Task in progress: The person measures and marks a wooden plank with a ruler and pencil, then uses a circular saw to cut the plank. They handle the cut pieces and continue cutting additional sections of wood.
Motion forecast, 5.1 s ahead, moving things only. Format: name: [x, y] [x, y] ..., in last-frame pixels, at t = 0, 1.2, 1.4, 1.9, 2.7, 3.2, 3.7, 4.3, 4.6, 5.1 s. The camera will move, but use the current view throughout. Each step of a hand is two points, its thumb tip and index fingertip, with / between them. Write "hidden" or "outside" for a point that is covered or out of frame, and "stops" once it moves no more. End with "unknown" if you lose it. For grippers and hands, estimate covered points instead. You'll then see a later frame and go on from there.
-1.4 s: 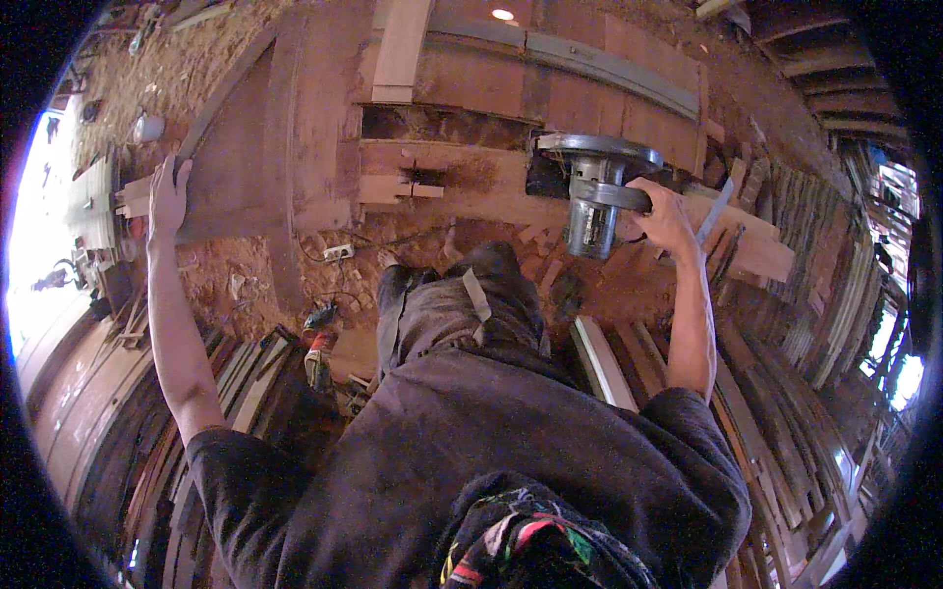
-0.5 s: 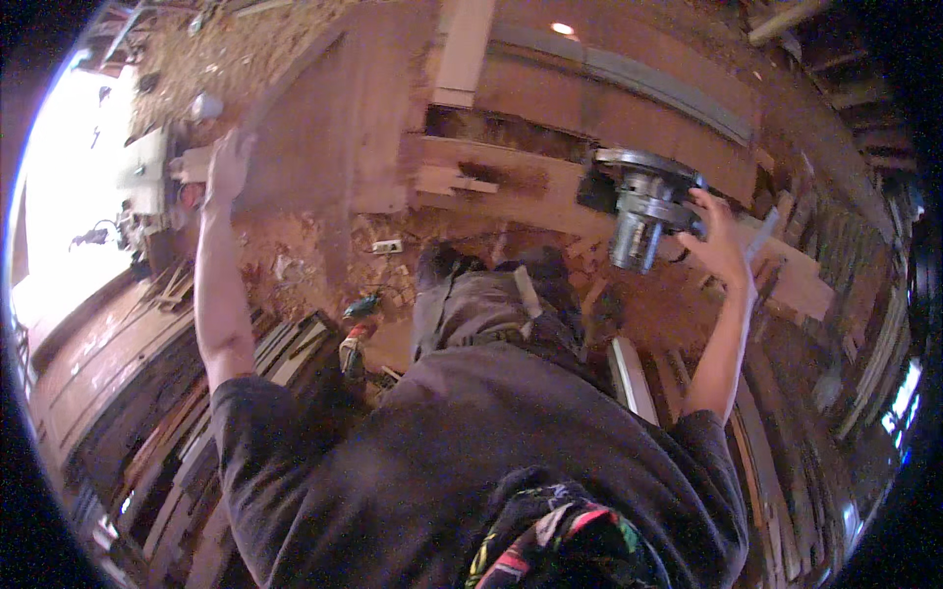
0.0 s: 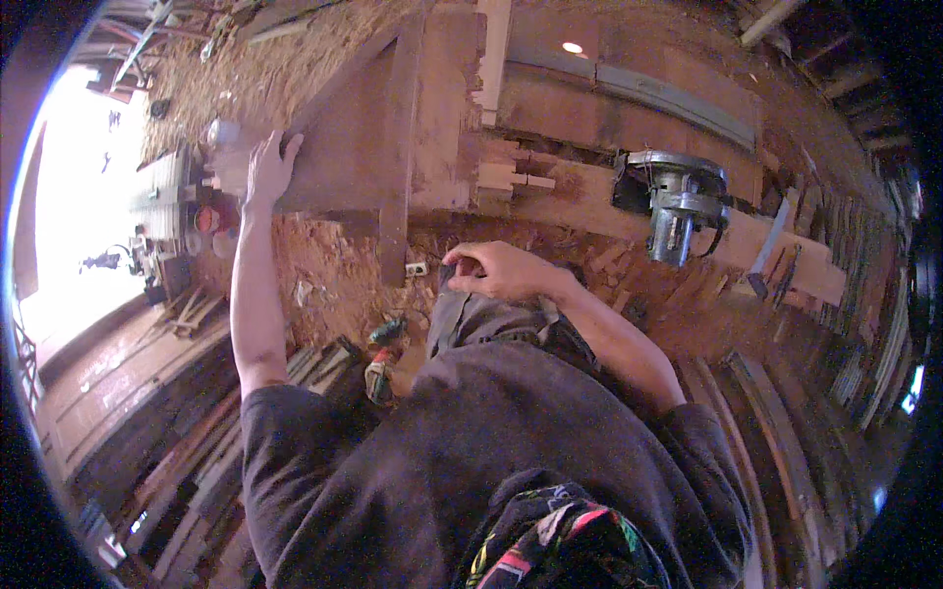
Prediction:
triangular wooden saw guide: [383, 140] [666, 407] [621, 428] [545, 379] [562, 372] [570, 376] [570, 376] hidden hidden hidden
stack of wide grooved planks: [489, 177] [398, 168] [426, 182] [414, 167] [415, 187] [423, 172] [382, 170] [371, 188] [381, 205] [422, 165]
left hand: [297, 137]/[280, 136] [297, 161]/[288, 129] [330, 173]/[317, 112] [305, 127]/[311, 76] [241, 162]/[243, 108] [315, 153]/[313, 103] [341, 164]/[339, 121] [356, 203]/[343, 144] [306, 205]/[282, 191] [386, 208]/[423, 176]
right hand: [452, 287]/[452, 265] [576, 458]/[576, 455] [559, 438]/[556, 439] [521, 379]/[518, 380] [532, 387]/[528, 388] [534, 340]/[532, 340] [522, 212]/[564, 170] [467, 198]/[455, 144] [473, 200]/[454, 143] [468, 229]/[459, 154]

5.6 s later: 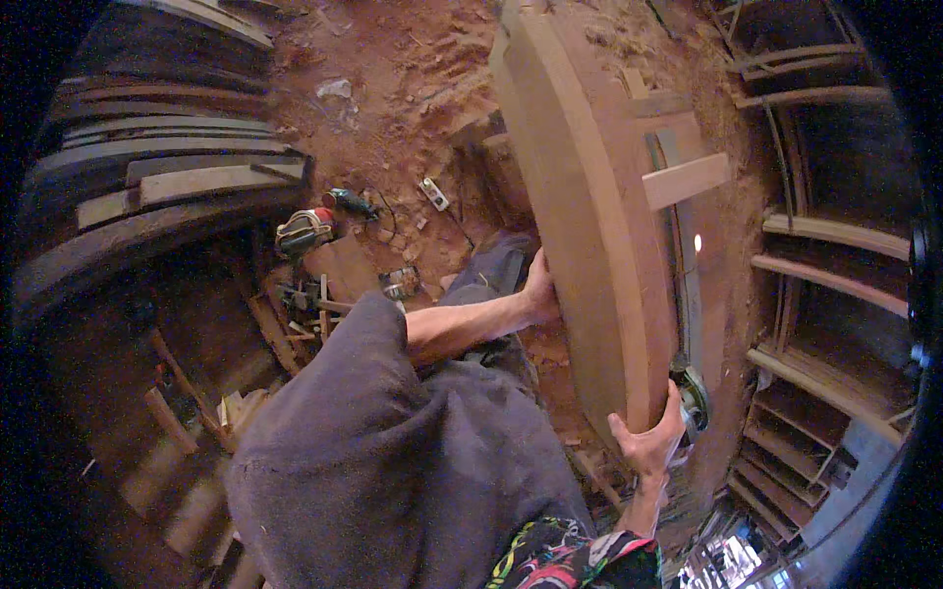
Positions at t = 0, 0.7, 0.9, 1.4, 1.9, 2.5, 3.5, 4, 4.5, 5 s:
stack of wide grooved planks: [589, 228] [466, 144] [453, 126] [436, 94] [463, 89] [491, 110] [474, 72] stops
left hand: [556, 237]/[588, 240] [392, 138]/[449, 122] [388, 125]/[426, 118] [379, 82]/[412, 88] [428, 63]/[437, 81] [486, 113]/[487, 139] outside [631, 159]/[621, 138] [624, 161]/[621, 141] [623, 160]/[621, 142]
right hand: [614, 417]/[669, 377] [517, 180]/[553, 133] [464, 96]/[493, 86] [444, 60]/[446, 76] [523, 92]/[502, 100] [433, 205]/[428, 216] [571, 276]/[576, 277] [668, 217]/[665, 219] [656, 197]/[650, 207] [662, 198]/[654, 199]

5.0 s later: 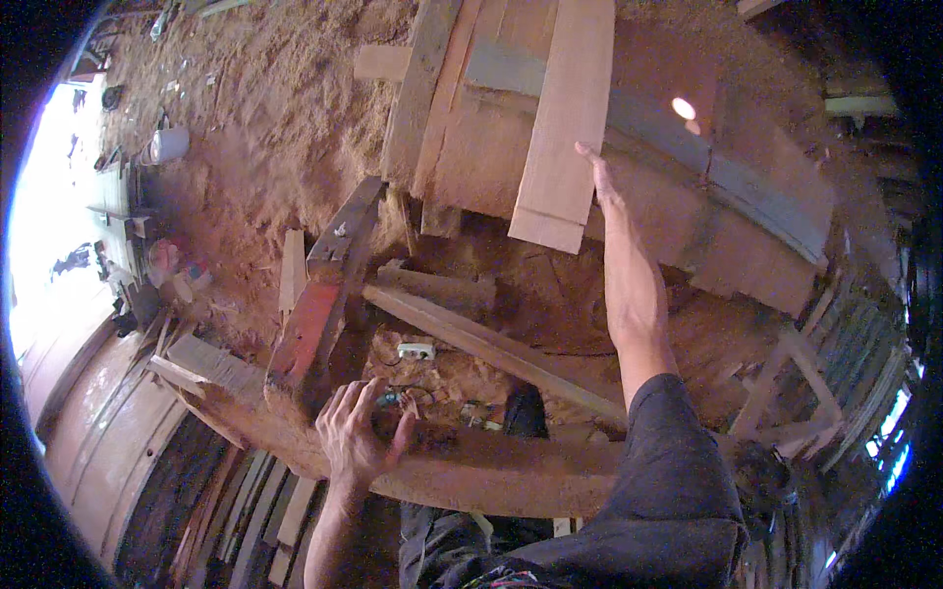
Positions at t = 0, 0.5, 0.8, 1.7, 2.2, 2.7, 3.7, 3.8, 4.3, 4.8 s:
stack of narrow grooved planks: [570, 118] [615, 145] [600, 428] [311, 581] hidden outside [436, 563] outside [480, 572] [455, 510]
left hand: [406, 412]/[381, 384] [420, 399]/[388, 376] [428, 390]/[396, 363] [330, 563]/[353, 529] unknown
right hand: [576, 148]/[574, 145] [632, 160]/[640, 165] [673, 352]/[686, 299] outside outside/[571, 584] [605, 524]/[626, 500] [670, 506]/[680, 489] [665, 507]/[669, 485] [710, 463]/[671, 431] [727, 474]/[698, 434]

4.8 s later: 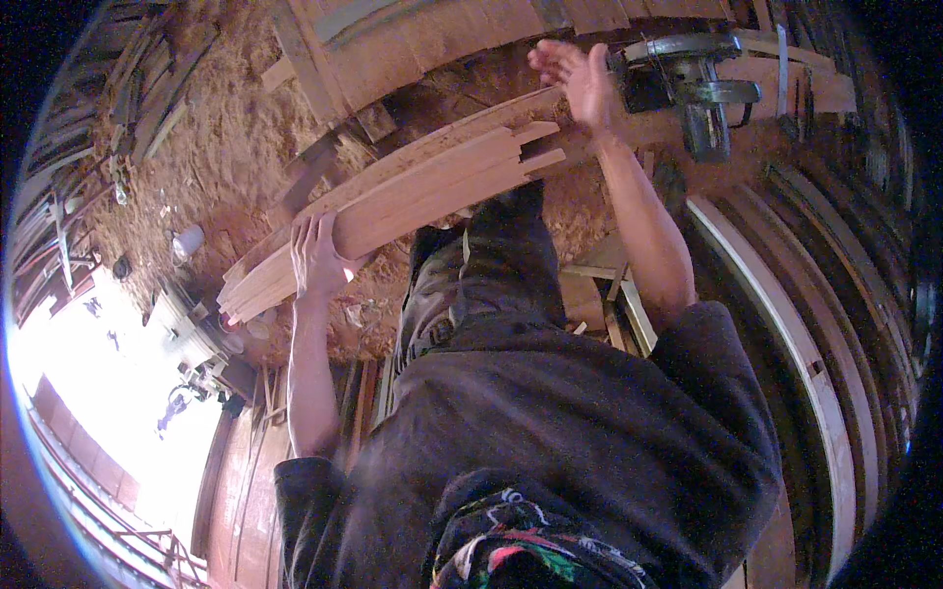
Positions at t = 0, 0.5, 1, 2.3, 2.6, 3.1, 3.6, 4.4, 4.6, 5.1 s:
stack of narrow grooved planks: [386, 209] [392, 207] [397, 205] [390, 208] [395, 207] [395, 209] [399, 211] [393, 209] [405, 202] [404, 202]
left hand: [366, 248]/[334, 212] [362, 248]/[330, 214] [358, 251]/[330, 215] [348, 259]/[320, 217] [399, 233]/[370, 189] stops
right hand: [585, 48]/[528, 48] [564, 57]/[504, 57] [564, 65]/[502, 72] [512, 188]/[505, 158] [513, 182]/[502, 163] [516, 187]/[503, 164] [562, 157]/[547, 140] [572, 91]/[542, 90] [563, 91]/[536, 93] [556, 84]/[530, 86]

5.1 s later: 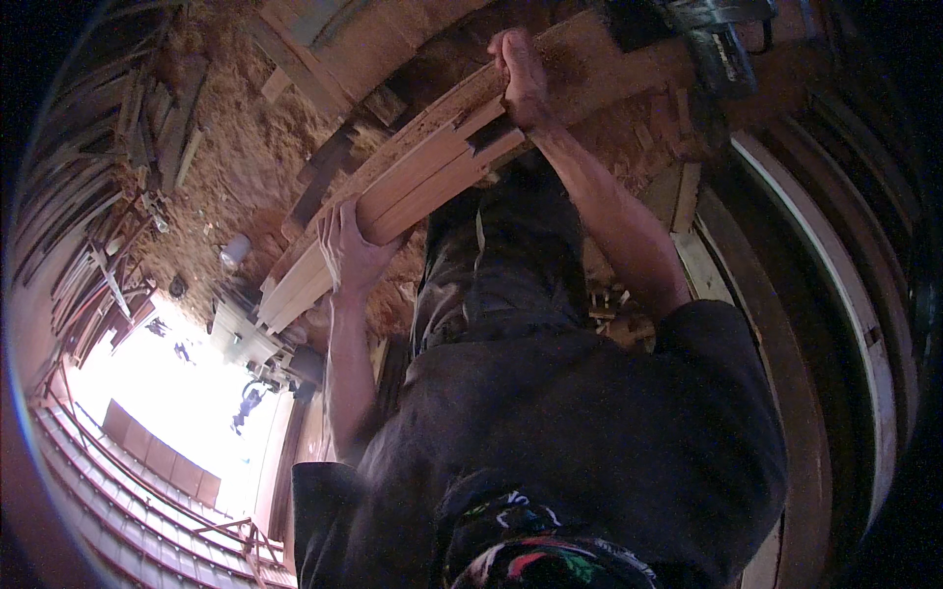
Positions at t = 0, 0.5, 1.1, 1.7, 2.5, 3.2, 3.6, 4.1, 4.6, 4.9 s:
metal try square ruler: hidden hidden outside outside outside outside hidden hidden [398, 189] [386, 210]
black pencil: hidden hidden hidden hidden hidden hidden hidden hidden [568, 157] [539, 193]
left hand: [397, 230]/[356, 194] [395, 223]/[354, 190] [405, 212]/[361, 183] [415, 216]/[380, 175] [437, 205]/[426, 154] [464, 205]/[443, 163] [477, 234]/[449, 228] [710, 157]/[686, 117] [424, 224]/[425, 220] [370, 256]/[370, 255]
right hand: [517, 38]/[492, 48] [571, 68]/[550, 79] outside/[477, 12] [599, 143]/[597, 144] unknown

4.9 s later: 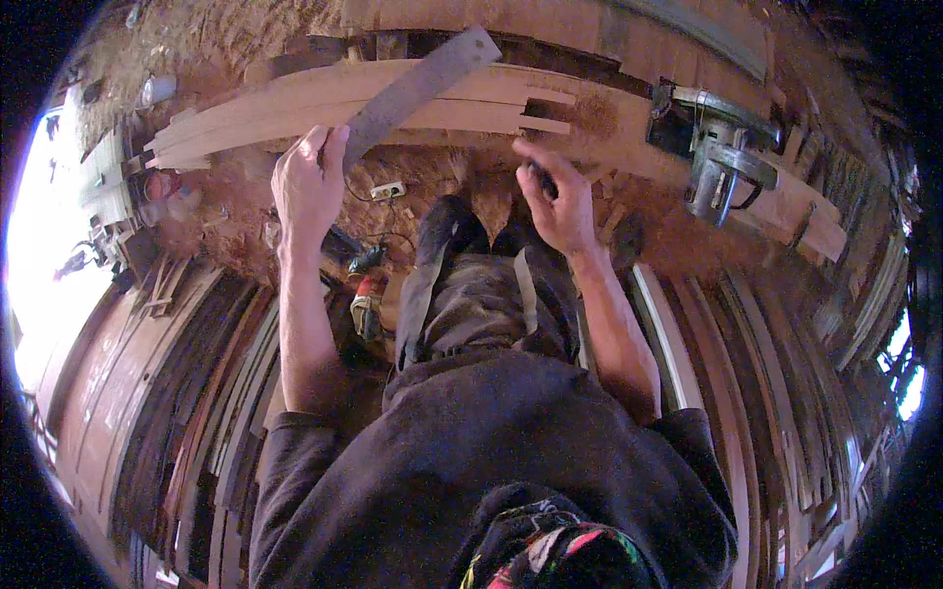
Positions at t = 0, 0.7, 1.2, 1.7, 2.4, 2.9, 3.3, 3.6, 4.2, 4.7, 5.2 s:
metal try square ruler: [408, 93] [420, 132] [418, 135] [419, 137] [434, 136] [448, 131] stops
black pencil: [542, 178] [611, 209] [585, 148] [588, 155] [580, 211] [618, 209] [598, 181] [590, 175] stops
left hand: [341, 128]/[334, 131] [361, 116]/[347, 116] [355, 120]/[336, 125] [357, 122]/[333, 128] [371, 119]/[348, 124] [387, 112]/[363, 119] [390, 115]/[366, 123] [389, 114]/[365, 124] stops
right hand: [518, 173]/[516, 141] [623, 187]/[597, 191] [545, 141]/[572, 129] [552, 144]/[576, 134] [602, 200]/[572, 206] [614, 182]/[623, 183] [585, 159]/[588, 144] [570, 151]/[585, 149] [561, 149]/[580, 152] [560, 150]/[576, 155] [560, 146]/[573, 154]

